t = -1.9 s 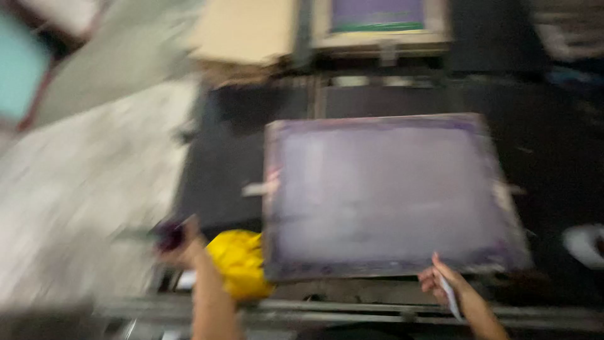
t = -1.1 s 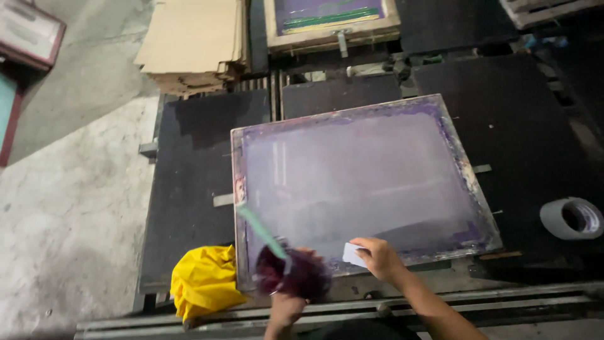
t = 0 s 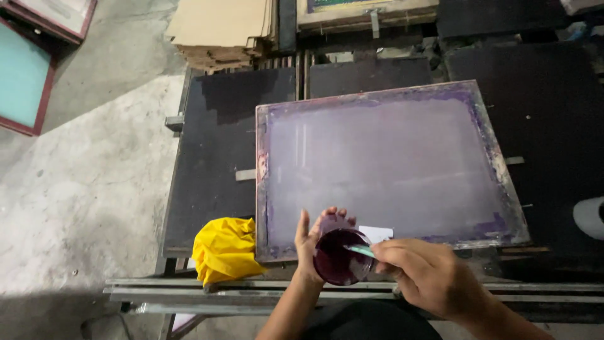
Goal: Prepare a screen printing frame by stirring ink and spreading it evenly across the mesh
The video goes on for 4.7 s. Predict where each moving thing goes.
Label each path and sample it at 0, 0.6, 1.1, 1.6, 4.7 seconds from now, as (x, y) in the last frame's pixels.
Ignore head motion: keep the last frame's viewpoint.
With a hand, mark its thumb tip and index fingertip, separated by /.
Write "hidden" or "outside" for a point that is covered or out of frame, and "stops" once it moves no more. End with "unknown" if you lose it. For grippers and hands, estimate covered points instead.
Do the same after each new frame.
plastic cup of purple ink: (342, 253) (346, 240) (346, 237) (355, 239) (377, 219)
mint green spatula: (363, 250) (365, 236) (371, 254) (385, 235) hidden
left hand: (305, 210)/(332, 213) (318, 197)/(328, 204) (320, 196)/(325, 199) (327, 201)/(334, 201) (364, 192)/(370, 199)
right hand: (395, 257)/(378, 255) (398, 240)/(385, 238) (397, 262)/(390, 274) (415, 245)/(414, 260) unknown

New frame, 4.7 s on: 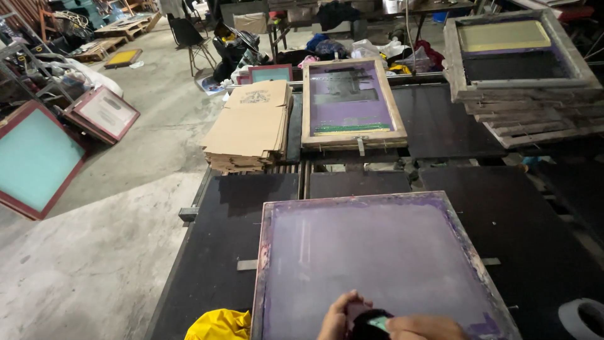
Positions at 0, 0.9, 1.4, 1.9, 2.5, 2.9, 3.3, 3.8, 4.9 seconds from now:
plastic cup of purple ink: (368, 323) (357, 333) (341, 320) (328, 317) (338, 332) (337, 326) (331, 321) (318, 321) (359, 334)
mint green spatula: hidden (375, 324) (376, 320) outside (372, 332) (362, 329) (376, 324) outside (375, 315)
left hand: (356, 292)/(361, 300) (338, 286)/(344, 292) (325, 273)/(328, 282) (313, 270)/(317, 279) (323, 276)/(326, 280) (310, 276)/(314, 280) (299, 278)/(304, 283) (301, 279)/(309, 284) (338, 299)/(365, 310)

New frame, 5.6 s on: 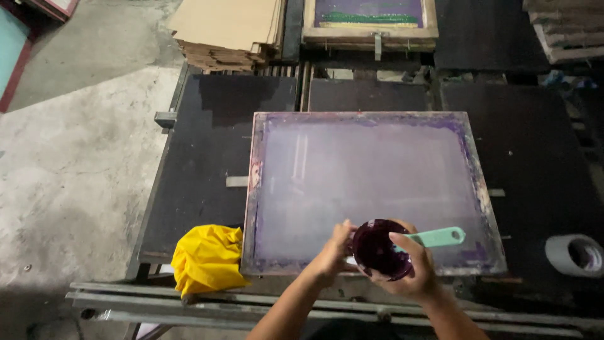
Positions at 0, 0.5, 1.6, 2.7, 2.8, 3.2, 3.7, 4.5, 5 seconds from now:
plastic cup of purple ink: (381, 249) (347, 128) (303, 104) (300, 94) (299, 94) (299, 91) (296, 93) (292, 94) (286, 96)
mint green spatula: (425, 240) (359, 104) (287, 99) (281, 96) (280, 96) (280, 94) (277, 94) (270, 94) (265, 95)
left hand: (345, 222)/(363, 236) (266, 189)/(258, 183) (273, 188)/(260, 179) stops
right hand: (370, 269)/(392, 236) (351, 146)/(336, 112) (305, 102)/(283, 103) (299, 93)/(278, 101) (297, 92)/(277, 101) (292, 97)/(284, 99) (289, 100)/(283, 99) (284, 101)/(275, 99) (278, 108)/(266, 100)

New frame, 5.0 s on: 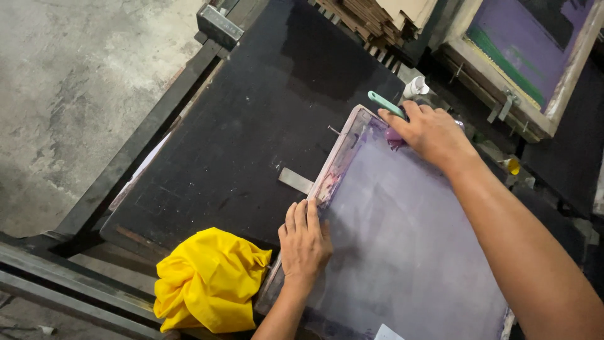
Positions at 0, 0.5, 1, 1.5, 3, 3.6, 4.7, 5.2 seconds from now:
plastic cup of purple ink: (415, 131) (414, 131) (454, 156) (508, 204) (580, 267) (554, 235) (468, 154) (437, 134)
mint green spatula: (388, 105) (386, 103) (428, 126) (489, 171) (551, 233) (523, 204) (429, 132) (400, 111)
left hand: (326, 223)/(312, 199) (326, 223)/(312, 199) (328, 221)/(315, 197) (338, 223)/(328, 198) (344, 229)/(334, 210) (349, 228)/(338, 206) stops
right hand: (392, 134)/(383, 111) (395, 131)/(381, 109) (450, 150)/(423, 131) (510, 198)/(485, 174) (572, 260)/(549, 234) (543, 228)/(521, 207) (451, 151)/(426, 138) (423, 131)/(398, 118)

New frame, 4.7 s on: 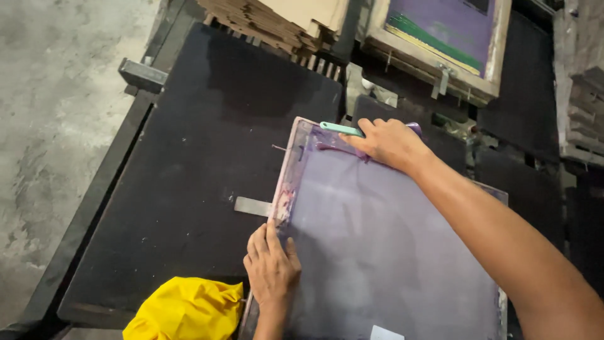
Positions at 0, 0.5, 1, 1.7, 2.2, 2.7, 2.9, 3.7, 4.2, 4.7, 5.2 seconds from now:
plastic cup of purple ink: (384, 141) (345, 132) (368, 139) (436, 208) (468, 226) (498, 291) (516, 308) outside outside (288, 297) (275, 295)
mint green spatula: (343, 129) (304, 120) (332, 119) (481, 195) (510, 219) (538, 259) (571, 281) outside (335, 315) (278, 244) (250, 254)
small white scraper card: (387, 334) (387, 334) (387, 334) (387, 334) (387, 334) (387, 334) (387, 334) (387, 334) (356, 330) (374, 334) (391, 303)
left hand: (290, 241)/(270, 223) (288, 241)/(269, 221) (290, 240)/(271, 223) (292, 240)/(275, 221) (289, 239)/(270, 219) (489, 309)/(467, 283) (496, 328)/(470, 301) outside outside outside/(283, 289) outside/(288, 306)
right hand: (368, 143)/(342, 136) (331, 132)/(304, 126) (358, 136)/(330, 126) (453, 197)/(463, 179) (489, 228)/(506, 204) (539, 312)/(522, 246) outside/(551, 265) outside outside/(366, 325) outside/(388, 336) (399, 310)/(395, 304)

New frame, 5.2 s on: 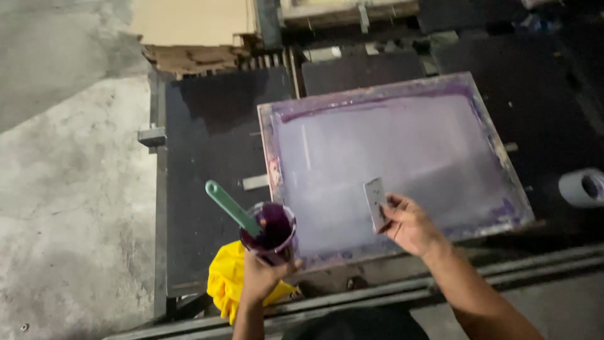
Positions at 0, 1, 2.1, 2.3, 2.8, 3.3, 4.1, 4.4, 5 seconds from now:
plastic cup of purple ink: (269, 232) (275, 242) (255, 229) (251, 233) (253, 244) (259, 230) (264, 239) (268, 238) (274, 234)
mint green spatula: (236, 212) (245, 215) (228, 215) (220, 218) (222, 227) (229, 216) (230, 222) (236, 222) (243, 219)
small white scraper card: (377, 204) (338, 208) (293, 136) (297, 176) (311, 250) (316, 106) (330, 251) (331, 194) (329, 108)
left hand: (301, 259)/(284, 236) (303, 268)/(286, 231) (276, 247)/(255, 218) (276, 255)/(264, 230) (282, 268)/(265, 241) (281, 249)/(260, 222) (291, 263)/(273, 234) (295, 264)/(276, 234) (298, 253)/(281, 230)
right hand: (383, 205)/(379, 203) (349, 213)/(346, 207) (308, 138)/(296, 139) (308, 175)/(306, 182) (315, 249)/(312, 249) (331, 103)/(316, 98) (336, 246)/(333, 249) (350, 193)/(339, 198) (339, 107)/(336, 111)

